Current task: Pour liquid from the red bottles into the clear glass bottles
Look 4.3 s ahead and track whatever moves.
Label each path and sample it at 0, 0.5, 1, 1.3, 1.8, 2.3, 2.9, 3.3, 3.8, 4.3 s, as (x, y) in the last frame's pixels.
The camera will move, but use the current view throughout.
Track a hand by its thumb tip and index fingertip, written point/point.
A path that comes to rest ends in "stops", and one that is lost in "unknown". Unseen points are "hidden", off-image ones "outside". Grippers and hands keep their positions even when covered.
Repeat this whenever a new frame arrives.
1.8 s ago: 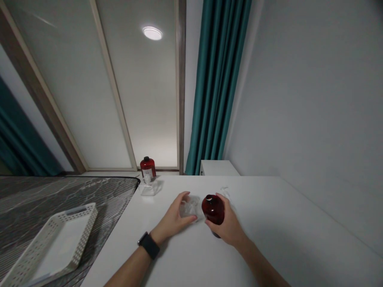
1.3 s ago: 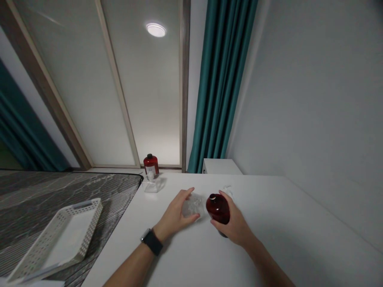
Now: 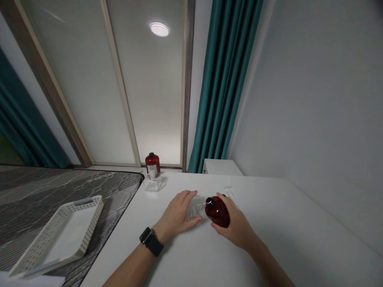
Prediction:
red bottle with black neck: (218, 211) (220, 215) (223, 218) stops
clear glass bottle: (197, 209) (199, 212) (202, 215) (202, 216) (201, 215) (201, 218) stops
left hand: (200, 219)/(198, 193) (203, 224)/(201, 198) (205, 227)/(204, 202) (204, 228)/(203, 202) (205, 227)/(202, 203) (205, 230)/(202, 203) stops
right hand: (215, 222)/(216, 195) (221, 227)/(215, 197) (226, 230)/(216, 200) (227, 231)/(215, 199) (227, 232)/(214, 198) (230, 234)/(216, 198) stops

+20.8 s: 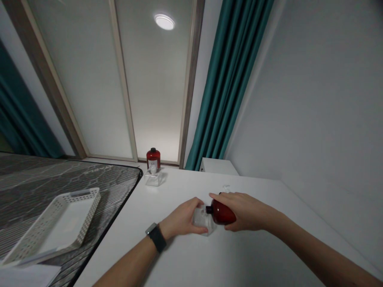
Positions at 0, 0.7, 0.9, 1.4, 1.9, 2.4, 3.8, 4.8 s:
left hand: (206, 233)/(204, 210) (206, 233)/(204, 210) (206, 233)/(204, 210) (206, 233)/(204, 210) (206, 233)/(204, 210) (206, 233)/(205, 210) (209, 233)/(213, 205) (208, 234)/(214, 207)

